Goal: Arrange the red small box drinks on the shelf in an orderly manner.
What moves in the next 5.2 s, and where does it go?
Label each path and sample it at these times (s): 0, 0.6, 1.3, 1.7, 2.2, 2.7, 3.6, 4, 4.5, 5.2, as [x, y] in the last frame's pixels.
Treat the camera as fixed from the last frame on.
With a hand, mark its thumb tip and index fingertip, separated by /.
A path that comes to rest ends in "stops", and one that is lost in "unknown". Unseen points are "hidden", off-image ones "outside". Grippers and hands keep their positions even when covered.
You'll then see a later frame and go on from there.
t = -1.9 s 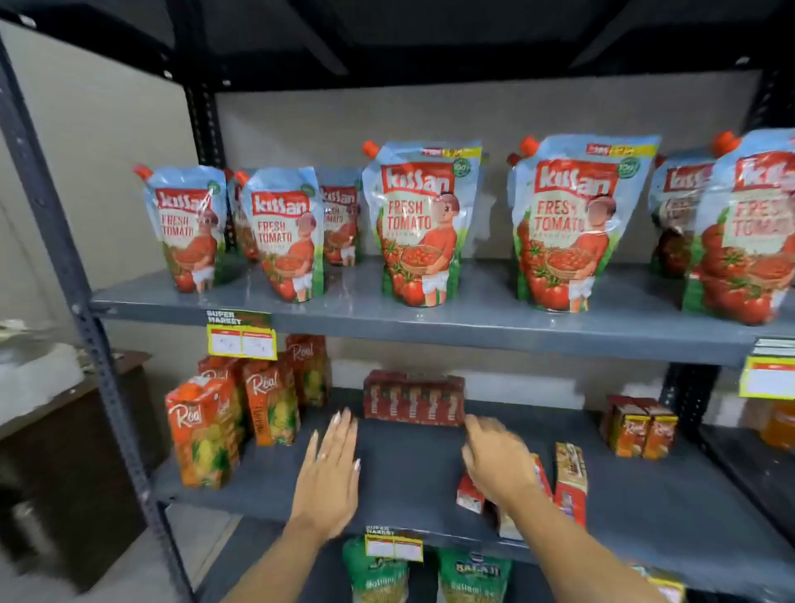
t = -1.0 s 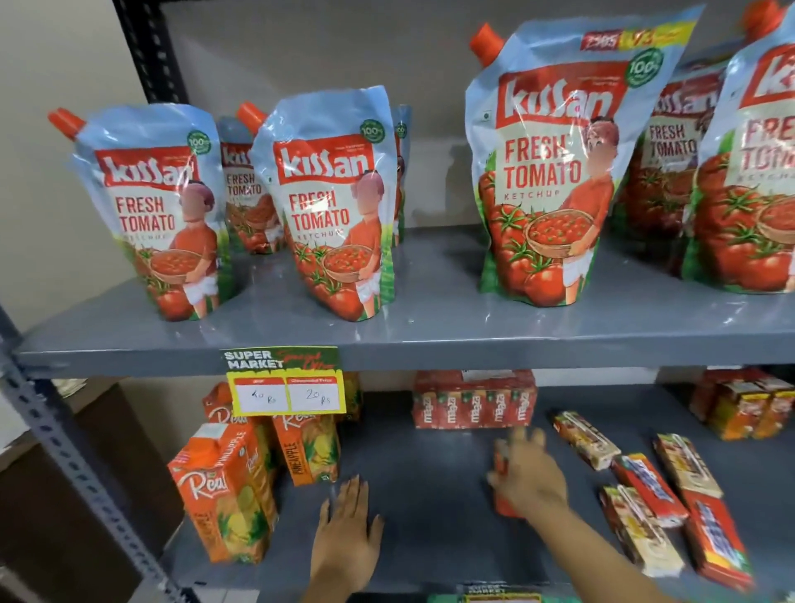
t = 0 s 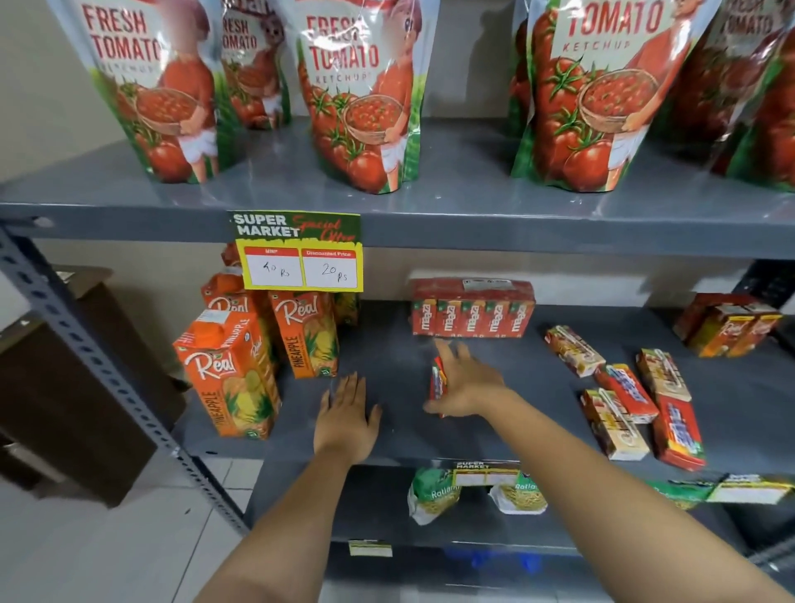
small red Maaza drink box: [627, 393] [627, 393] [627, 393] [619, 395] [582, 340] [481, 383] stops
right hand: [427, 406]/[435, 342] [424, 389]/[442, 368] [519, 305]/[537, 320] [603, 379]/[620, 379] [575, 343]/[601, 315] [474, 379]/[491, 350] [472, 391]/[480, 346] [465, 377]/[488, 364] [520, 358]/[546, 336] [639, 428]/[688, 433]

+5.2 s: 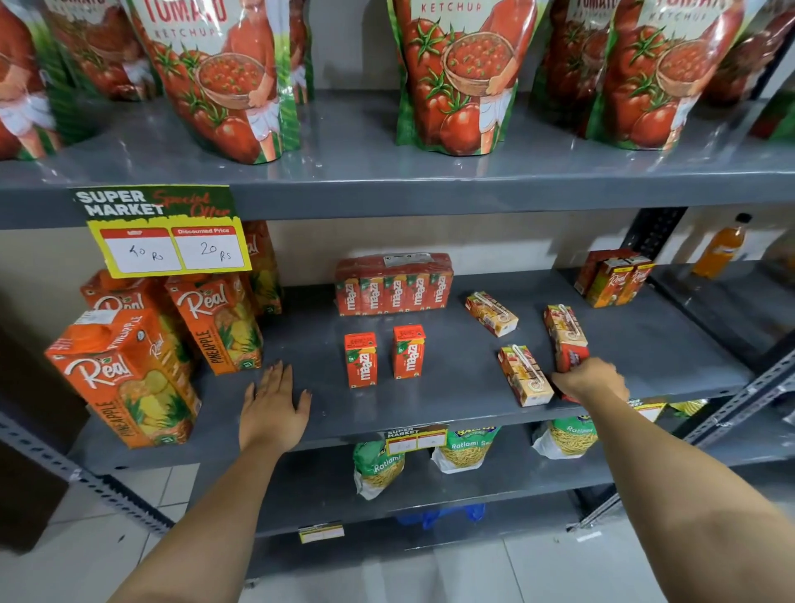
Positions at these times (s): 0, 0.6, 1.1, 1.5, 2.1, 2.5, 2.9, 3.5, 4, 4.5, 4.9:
small red Maaza drink box: [571, 364] [572, 319] [503, 310] [456, 361] [456, 366] [470, 341] [454, 343] [450, 348] [444, 346] stops
right hand: [547, 375]/[586, 373] [555, 339]/[582, 310] [492, 333]/[510, 302] [448, 375]/[472, 363] [453, 381]/[473, 377] [479, 329]/[449, 305] [462, 337]/[442, 310] [455, 347]/[441, 313] [440, 350]/[442, 314] [426, 342]/[443, 308] [497, 347]/[517, 320]

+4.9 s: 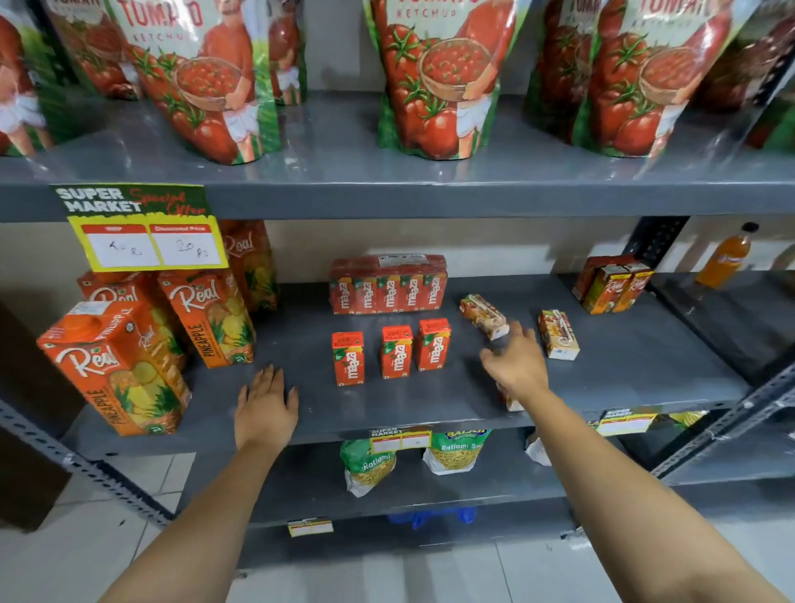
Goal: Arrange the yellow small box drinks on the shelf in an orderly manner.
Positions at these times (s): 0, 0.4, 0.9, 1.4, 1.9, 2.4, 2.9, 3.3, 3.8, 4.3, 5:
small yellow Real drink box: [511, 392] [529, 379] [605, 348] [648, 339] [648, 340] [638, 340] [644, 332] stops
small yellow Real drink box: [558, 334] [558, 334] [558, 334] [558, 334] [558, 334] [558, 334] [558, 334] [560, 337] [537, 307] [666, 293] [653, 340]
left hand: [288, 389]/[274, 370] [432, 438]/[427, 406] [509, 376]/[484, 352] stops
right hand: [485, 351]/[507, 324] [497, 363]/[511, 334] [566, 346]/[563, 317] [612, 346]/[619, 320] [619, 333]/[619, 314] [619, 355]/[611, 318] [601, 319]/[630, 302] [559, 317]/[564, 311] [531, 299]/[536, 278] [658, 299]/[676, 276] [659, 331]/[649, 307]

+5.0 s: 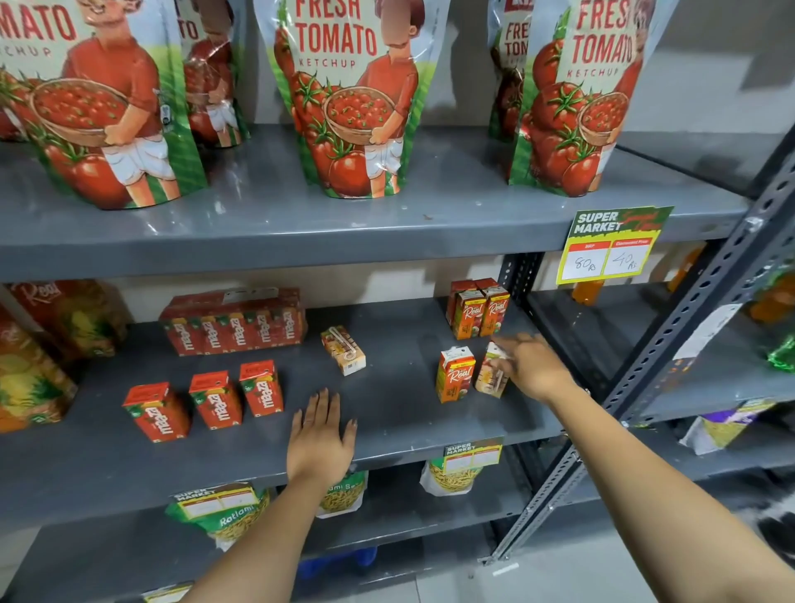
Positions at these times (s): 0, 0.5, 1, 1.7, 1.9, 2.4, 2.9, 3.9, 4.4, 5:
small yellow Real drink box: [343, 349] [343, 349] [343, 349] [343, 349] [342, 349] [379, 301] [531, 363] [539, 359] [535, 357] [532, 357]
left hand: [350, 417]/[332, 389] [349, 416]/[332, 389] [350, 417]/[333, 389] [352, 417]/[333, 390] [352, 419]/[334, 391] [350, 416]/[332, 393] [348, 419]/[331, 390] [351, 417]/[332, 389] [350, 418]/[332, 389] [412, 357]/[405, 363]
right hand: [498, 359]/[494, 334] [493, 372]/[488, 336] [484, 371]/[509, 351] [365, 332]/[369, 322] [326, 348]/[343, 330] [365, 293]/[375, 291] [523, 374]/[542, 339] [543, 348]/[536, 327] [532, 352]/[543, 338] [548, 329]/[537, 343]

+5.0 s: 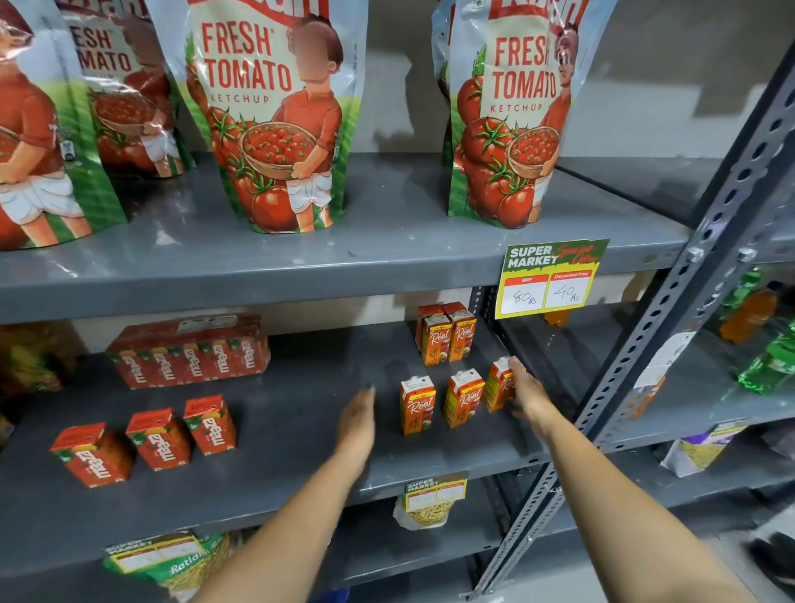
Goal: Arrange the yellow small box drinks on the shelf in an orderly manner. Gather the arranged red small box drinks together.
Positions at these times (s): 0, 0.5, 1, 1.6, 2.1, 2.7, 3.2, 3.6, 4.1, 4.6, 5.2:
small red Maaza drink box: [92, 454] [92, 454] [92, 454] [92, 454] [92, 454] [92, 454] [120, 448] [118, 449] [96, 490] [80, 504] [74, 506]
small red Maaza drink box: [159, 439] [159, 439] [159, 439] [159, 439] [159, 439] [159, 439] [155, 441] [150, 442] [135, 479] [122, 494] [119, 497]
small red Maaza drink box: [211, 425] [211, 425] [211, 425] [211, 425] [211, 425] [211, 425] [198, 431] [187, 434] [177, 467] [167, 484] [164, 487]
small yellow Real drink box: [417, 404] [443, 399] [444, 410] [448, 433] stops
small yellow Real drink box: [462, 398] [469, 397] [470, 407] [477, 431] stops
small yellow Real drink box: [498, 384] [493, 391] [496, 403] [505, 426] stops
left hand: [371, 388]/[367, 393] [423, 377]/[439, 393] [423, 385]/[435, 407] [428, 409]/[441, 421] [411, 404]/[402, 399] [59, 421]/[40, 422] [92, 425]/[128, 428] [94, 419]/[133, 424] [74, 457]/[114, 462] [61, 468]/[102, 473] [34, 479]/[47, 475]
right hand: [512, 356]/[504, 369] [497, 364]/[488, 383] [501, 378]/[489, 399] [512, 400]/[497, 417] [508, 373]/[524, 383] [234, 385]/[229, 397] [196, 399]/[199, 410] [189, 401]/[193, 412] [178, 430]/[188, 438] [169, 443]/[177, 453] [178, 444]/[230, 424]

